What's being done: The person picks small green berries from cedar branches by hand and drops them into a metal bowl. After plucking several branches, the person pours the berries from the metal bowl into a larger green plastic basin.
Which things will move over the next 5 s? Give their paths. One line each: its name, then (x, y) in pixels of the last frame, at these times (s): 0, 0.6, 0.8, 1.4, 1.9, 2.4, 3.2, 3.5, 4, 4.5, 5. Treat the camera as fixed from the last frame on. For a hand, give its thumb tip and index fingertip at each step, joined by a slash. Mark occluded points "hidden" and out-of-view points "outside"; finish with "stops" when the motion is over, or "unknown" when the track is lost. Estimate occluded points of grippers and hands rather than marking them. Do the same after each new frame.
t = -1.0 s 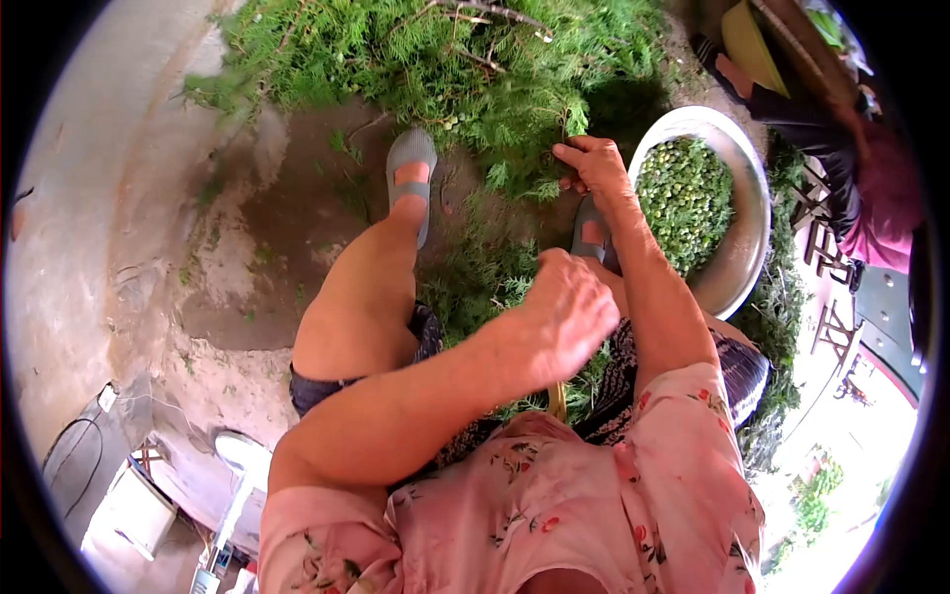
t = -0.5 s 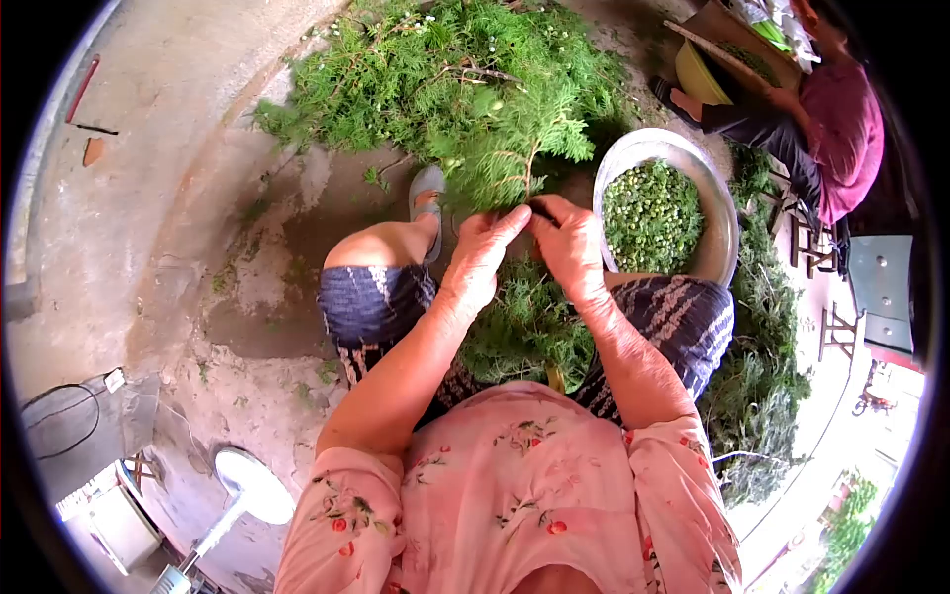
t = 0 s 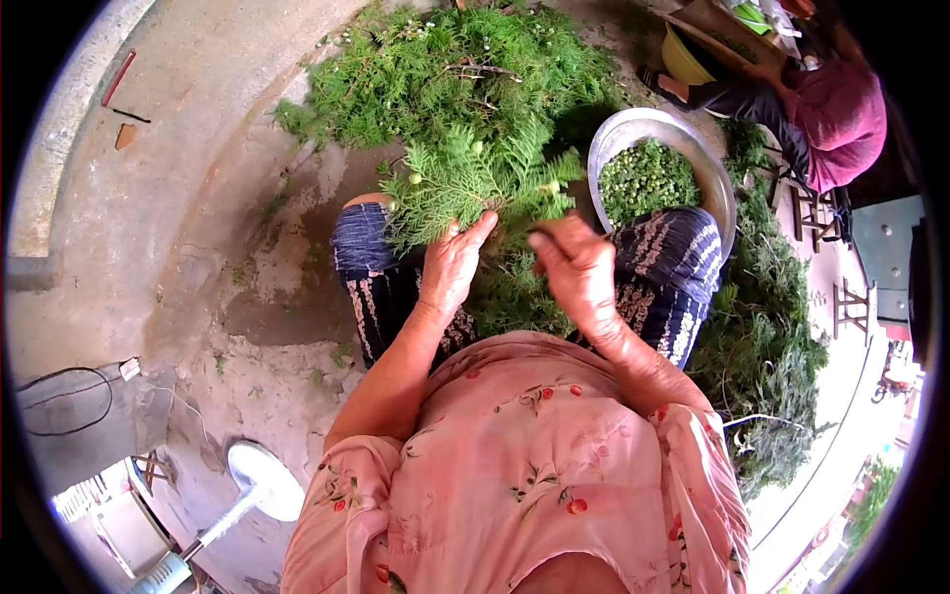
small green cedar sprig: (472, 187) (493, 249) (506, 251) (516, 257) (512, 248) (499, 234) (506, 254) (521, 269) (523, 279) (528, 276) (534, 288)
left hand: (492, 235)/(485, 216) (520, 278)/(516, 272) (513, 272)/(511, 264) (509, 280)/(508, 264) (511, 257)/(509, 249) (491, 245)/(488, 248) (511, 269)/(505, 265) (527, 290)/(522, 267) (528, 303)/(531, 278) (526, 303)/(526, 283) (521, 311)/(520, 289)
right hand: (536, 239)/(538, 230) (541, 231)/(532, 227) (578, 210)/(570, 216) (563, 210)/(556, 215) (545, 239)/(536, 226) (551, 240)/(555, 250) (581, 221)/(575, 221) (575, 207)/(563, 208) (529, 246)/(529, 245) (577, 205)/(571, 212) (538, 216)/(538, 222)

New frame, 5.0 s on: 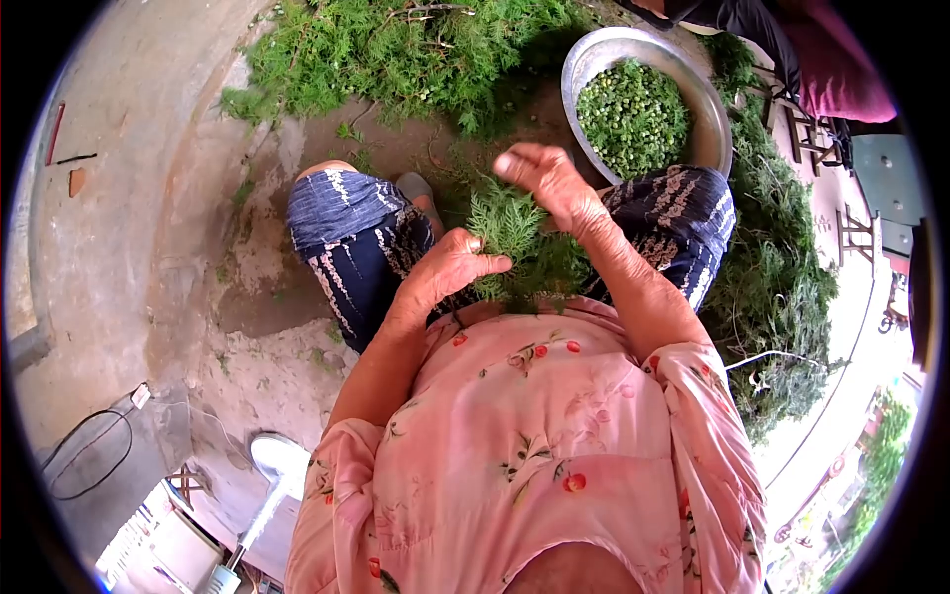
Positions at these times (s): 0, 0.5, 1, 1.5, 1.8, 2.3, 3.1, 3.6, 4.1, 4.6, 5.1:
small green cedar sprig: (515, 238) (455, 186) (447, 182) (490, 170) (749, 112) hidden hidden hidden hidden hidden hidden
left hand: (503, 267)/(500, 240) (430, 187)/(452, 215) (425, 182)/(456, 186) (475, 191)/(490, 187) (484, 200)/(497, 201) (434, 196)/(442, 196) (479, 238)/(487, 234) (484, 229)/(492, 223) (475, 33)/(472, 35) (402, 9)/(401, 6) (300, 40)/(308, 38)
right hand: (505, 158)/(508, 164) (695, 108)/(681, 119) (524, 188)/(522, 177) (492, 231)/(504, 224) (732, 145)/(727, 145) (718, 156)/(719, 150) (662, 128)/(663, 117) (587, 136)/(581, 123) (464, 123)/(461, 108) (415, 77)/(409, 75) (331, 61)/(333, 52)

